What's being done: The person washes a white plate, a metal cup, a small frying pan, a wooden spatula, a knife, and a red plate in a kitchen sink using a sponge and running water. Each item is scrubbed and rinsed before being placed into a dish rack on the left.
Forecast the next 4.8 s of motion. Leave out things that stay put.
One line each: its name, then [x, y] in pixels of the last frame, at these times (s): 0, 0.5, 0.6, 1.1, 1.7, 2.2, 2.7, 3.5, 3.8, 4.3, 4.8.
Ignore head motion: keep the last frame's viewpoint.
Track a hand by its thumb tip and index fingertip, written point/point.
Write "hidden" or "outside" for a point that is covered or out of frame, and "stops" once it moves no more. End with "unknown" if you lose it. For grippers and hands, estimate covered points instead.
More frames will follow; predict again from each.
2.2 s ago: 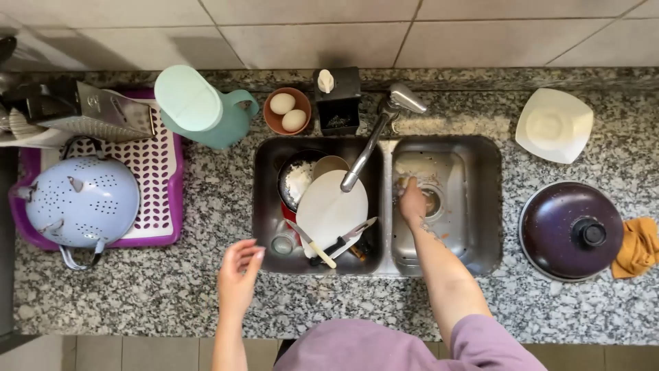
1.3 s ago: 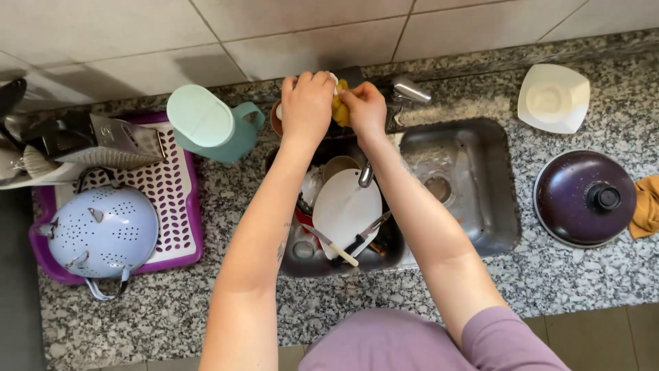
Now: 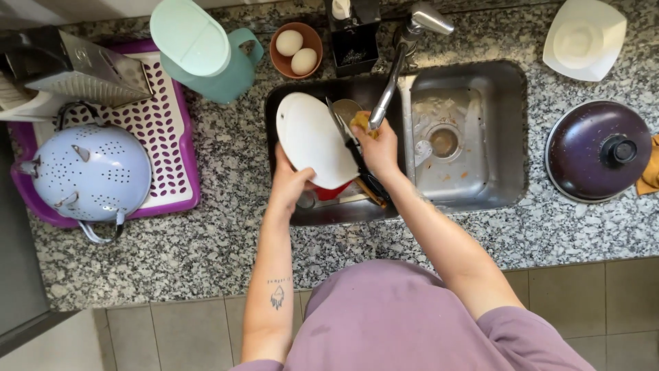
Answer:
yellow sponge: [364, 123] [343, 134] [312, 130] [330, 171] hidden hidden hidden hidden hidden hidden hidden
white oval cutting board: [315, 141] [315, 153] [325, 150] [308, 134] [365, 146] [338, 134] [360, 153] [343, 141] [355, 137] [350, 139] [346, 158]
left hand: [312, 173]/[283, 137] [328, 189]/[314, 167] [335, 187]/[326, 164] [316, 171]/[296, 146] [328, 164]/[318, 158] [285, 136]/[281, 122] [307, 167]/[302, 160] [301, 153]/[312, 145] [303, 153]/[318, 147] [295, 153]/[306, 148] [320, 203]/[334, 199]
right hand: [353, 129]/[364, 112] [342, 140]/[341, 125] [316, 142]/[311, 125] [337, 172]/[328, 164] [422, 138]/[420, 122] [388, 148]/[390, 142] [414, 143]/[413, 134] [385, 122]/[392, 92] [308, 155]/[307, 123] [306, 156]/[305, 122] [378, 125]/[385, 109]

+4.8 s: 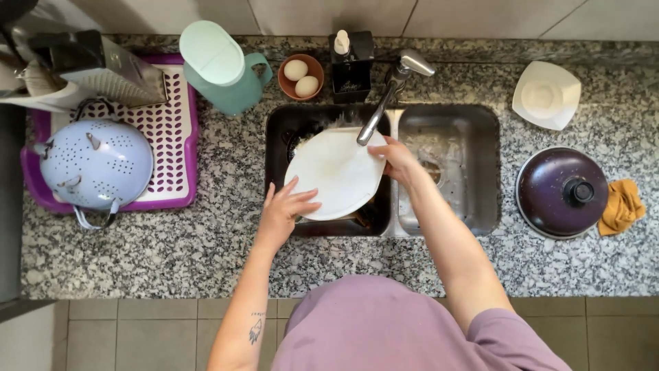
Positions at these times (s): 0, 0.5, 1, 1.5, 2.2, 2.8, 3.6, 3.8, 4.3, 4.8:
yellow sponge: hidden hidden [355, 189] [355, 189] [355, 189] [354, 191] [344, 168] [341, 159] hidden hidden
white oval cutting board: [336, 173] [346, 191] [98, 71] [98, 32] [127, 37] stops
small beige bowl: [339, 141] [339, 141] [339, 141] [339, 141] [339, 141] [342, 146] [333, 174] [338, 171] [350, 168] [343, 165]
left hand: [306, 208]/[320, 205] [297, 228]/[303, 217] [185, 209]/[184, 194] [175, 210]/[176, 195] [218, 196]/[212, 180] [332, 137]/[337, 129] [321, 174]/[319, 162] [345, 182]/[335, 158] [334, 142]/[337, 150] [334, 140]/[336, 146]
right hand: [367, 147]/[375, 135] [368, 189]/[363, 184] [170, 79]/[170, 73] [140, 12]/outside [369, 205]/[373, 198] [358, 200]/[364, 200] [347, 175]/[348, 170] [343, 168]/[347, 159] [350, 162]/[349, 160] [348, 158]/[346, 158]

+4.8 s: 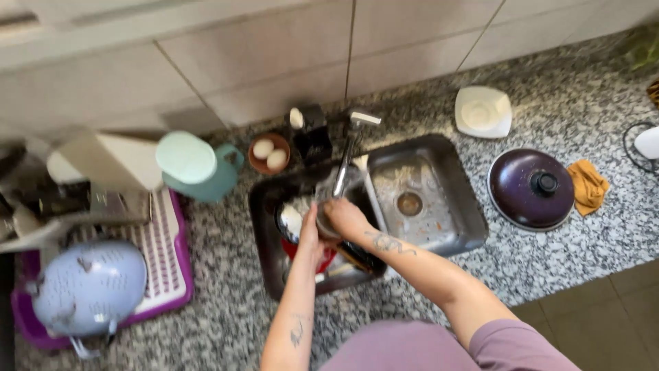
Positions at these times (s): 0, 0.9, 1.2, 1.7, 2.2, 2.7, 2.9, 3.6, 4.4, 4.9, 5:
yellow sponge: hidden [325, 200] hidden hidden hidden hidden hidden [351, 217] [348, 208] [327, 205] [327, 205]
small beige bowl: [328, 221] [321, 213] [325, 212] [329, 213] [338, 212] [336, 212] [339, 204] [291, 206] [301, 217] [329, 206] [329, 206]
left hand: [313, 200]/[317, 204] [317, 214]/[312, 206] [331, 215]/[325, 204] [308, 216]/[308, 208] [315, 204]/[326, 202] [316, 205]/[324, 202] [318, 204]/[321, 196] [308, 222]/[288, 192] [278, 212]/[292, 212] [314, 200]/[326, 198] [315, 201]/[330, 200]
right hand: [331, 212]/[330, 212] [324, 206]/[332, 196] [325, 181]/[332, 188] [344, 200]/[339, 199] [355, 228]/[353, 229] [347, 235]/[336, 216] [342, 229]/[330, 217] [348, 205]/[351, 200] [350, 221]/[352, 207] [328, 214]/[329, 203] [325, 213]/[324, 202]

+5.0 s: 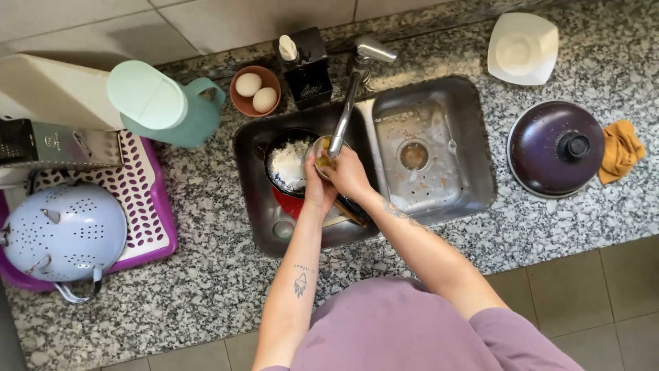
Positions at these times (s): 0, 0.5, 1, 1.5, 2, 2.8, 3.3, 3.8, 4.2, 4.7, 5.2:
yellow sponge: [324, 156] [313, 160] [310, 168] [328, 175] [345, 182] [338, 211] [338, 211] [338, 211] [345, 180] hidden hidden
small beige bowl: [326, 158] [316, 155] [315, 157] [321, 170] [327, 166] [333, 162] [134, 211] [129, 216] stops
left hand: [310, 151]/[328, 149] [292, 150]/[317, 146] [291, 149]/[316, 148] [322, 147]/[320, 143] [341, 161]/[329, 142] [352, 182]/[320, 139] [168, 204]/[105, 205] [227, 171]/[201, 156] [319, 165]/[307, 156] [304, 147]/[305, 153] [309, 136]/[327, 153]
right hand: [321, 167]/[320, 154] [312, 171]/[309, 163] [315, 174]/[313, 170] [325, 174]/[326, 170] [340, 173]/[342, 184] [351, 145]/[337, 152] [323, 156]/[324, 159] [325, 192]/[336, 182] [351, 189]/[353, 179] [320, 149]/[321, 151] [321, 154]/[324, 146]

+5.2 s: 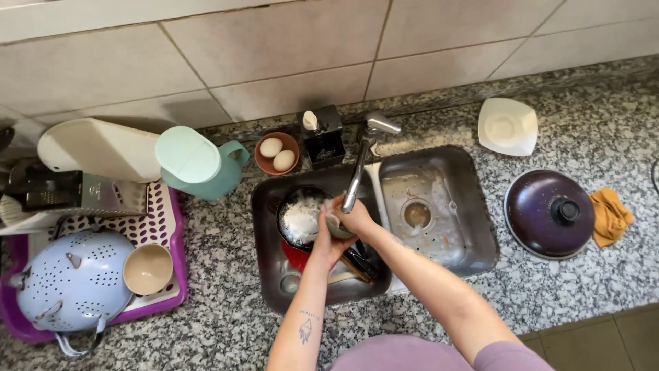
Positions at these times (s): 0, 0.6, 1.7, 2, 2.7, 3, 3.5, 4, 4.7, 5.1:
yellow sponge: hidden hidden hidden [329, 213] [329, 213] [329, 213] [329, 213] [329, 213] [335, 217] [334, 245]
small beige bowl: [148, 269] [148, 269] [148, 269] [148, 269] [148, 269] [148, 269] [151, 249] [153, 235] stops
small green bowl: [340, 222] [342, 205] [331, 210] [347, 217] [242, 249] [88, 294] [141, 263] hidden hidden hidden
clear drinking glass: [291, 282] [291, 282] [291, 282] [291, 282] [291, 282] [291, 282] [291, 282] [291, 282] [286, 262] [317, 253]
left hand: [322, 195]/[336, 210] [321, 198]/[338, 209] [330, 227]/[336, 222] [339, 244]/[343, 237] [265, 257]/[241, 237] [137, 273]/[63, 275] [174, 277]/[165, 272] [145, 253]/[149, 255] [307, 282]/[298, 258] [300, 242]/[298, 246]
right hand: [330, 211]/[333, 204] [327, 198]/[334, 200] [351, 202]/[349, 205] [366, 218]/[357, 205] [341, 244]/[338, 242] [345, 245]/[343, 244] [354, 236]/[353, 236] [356, 231]/[356, 229] [333, 217]/[338, 213] [330, 228]/[324, 231]

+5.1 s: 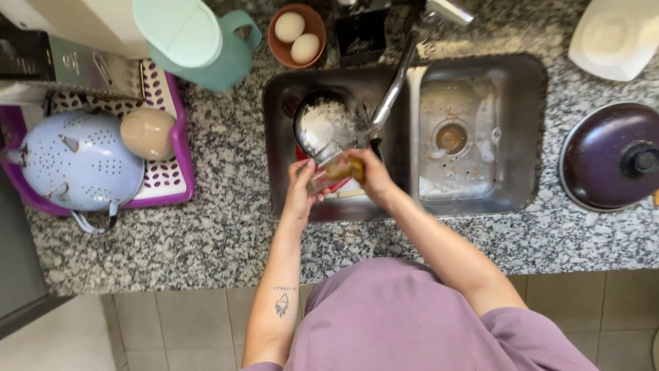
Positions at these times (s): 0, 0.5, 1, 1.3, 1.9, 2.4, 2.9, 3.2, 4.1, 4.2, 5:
yellow sponge: [350, 168] [374, 143] [365, 144] [360, 145] [358, 149] [384, 108] stops
clear drinking glass: [329, 174] [357, 144] [359, 163] [354, 139] [353, 142] [344, 149] [346, 142] [347, 138] [356, 133] [357, 134] [273, 177]
left hand: [312, 161]/[310, 163] [375, 175]/[352, 142] [361, 146]/[375, 150] [359, 163]/[357, 113] [372, 171]/[355, 146] [356, 107]/[365, 116] [369, 120]/[377, 106] [340, 125]/[339, 118] [319, 131]/[348, 133] [328, 123]/[355, 140] [283, 196]/[259, 150]
right hand: [349, 148]/[340, 150] [358, 125]/[370, 132] [365, 115]/[369, 135] [341, 128]/[354, 138] [335, 127]/[344, 140] [352, 172]/[343, 156] [356, 157]/[359, 149] [354, 156]/[342, 146] [360, 152]/[359, 149] [358, 160]/[348, 156] [285, 188]/[293, 148]

